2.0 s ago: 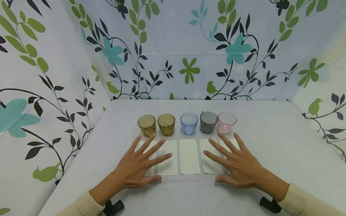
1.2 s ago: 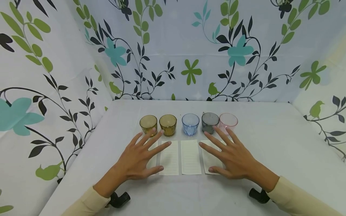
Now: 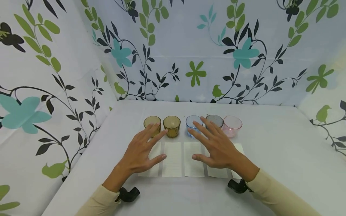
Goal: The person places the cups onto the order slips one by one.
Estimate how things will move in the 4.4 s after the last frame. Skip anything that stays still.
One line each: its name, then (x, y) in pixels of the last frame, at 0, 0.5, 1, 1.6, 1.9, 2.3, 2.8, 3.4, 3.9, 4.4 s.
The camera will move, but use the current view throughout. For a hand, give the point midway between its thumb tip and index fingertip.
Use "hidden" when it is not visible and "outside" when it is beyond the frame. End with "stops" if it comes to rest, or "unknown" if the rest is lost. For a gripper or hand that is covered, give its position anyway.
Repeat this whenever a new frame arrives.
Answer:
left hand: (163, 143) (158, 136) (154, 130) (149, 125) (145, 122) (143, 120) (139, 117) stops
right hand: (187, 143) (184, 137) (182, 130) (175, 126) (169, 124) (161, 125) (153, 123) (150, 122) stops

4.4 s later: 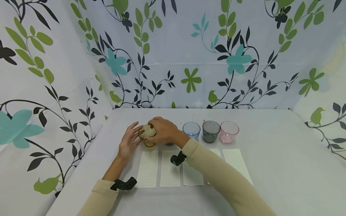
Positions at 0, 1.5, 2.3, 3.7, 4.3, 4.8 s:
amber glass cup: (148, 135) (144, 142) (144, 151) (146, 157) stops
left hand: (133, 125) (129, 134) (131, 140) (139, 145) (148, 148) (150, 152)
right hand: (145, 132) (141, 139) (142, 148) (143, 152) (160, 137) (165, 130)

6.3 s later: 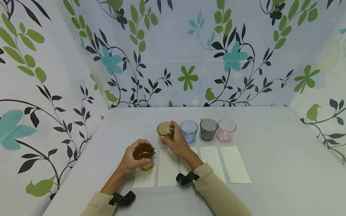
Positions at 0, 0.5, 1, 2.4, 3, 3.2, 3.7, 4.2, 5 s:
amber glass cup: (165, 132) (165, 132) (165, 132) (166, 139) (167, 144) (167, 147) (168, 150) (168, 154) (168, 155)
right hand: (164, 127) (164, 128) (163, 128) (164, 135) (164, 142) (164, 145) (165, 148) stops

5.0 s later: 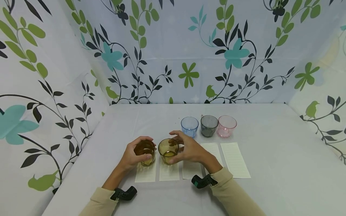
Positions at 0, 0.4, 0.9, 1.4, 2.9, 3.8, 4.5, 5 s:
right hand: (166, 147) (169, 138) (177, 128) (184, 121) stops

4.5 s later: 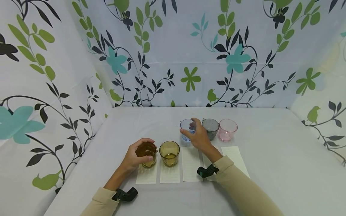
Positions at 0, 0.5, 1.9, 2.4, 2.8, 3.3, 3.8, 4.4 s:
blue glass cup: (188, 130) (190, 130) (192, 141) (193, 144) (192, 148) (192, 150) stops
right hand: (183, 123) (184, 124) (186, 136) (187, 140) (186, 143) stops

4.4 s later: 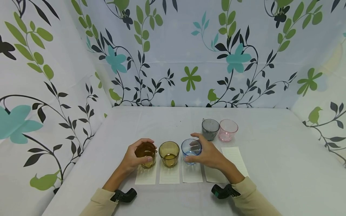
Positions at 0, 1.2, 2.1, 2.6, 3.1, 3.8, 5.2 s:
gray glass cup: (210, 129) (210, 129) (207, 130) (204, 131) (204, 130) (208, 132) (213, 145)
right hand: (185, 146) (199, 122) (199, 121) (197, 126) (199, 125) (203, 127) (206, 142)

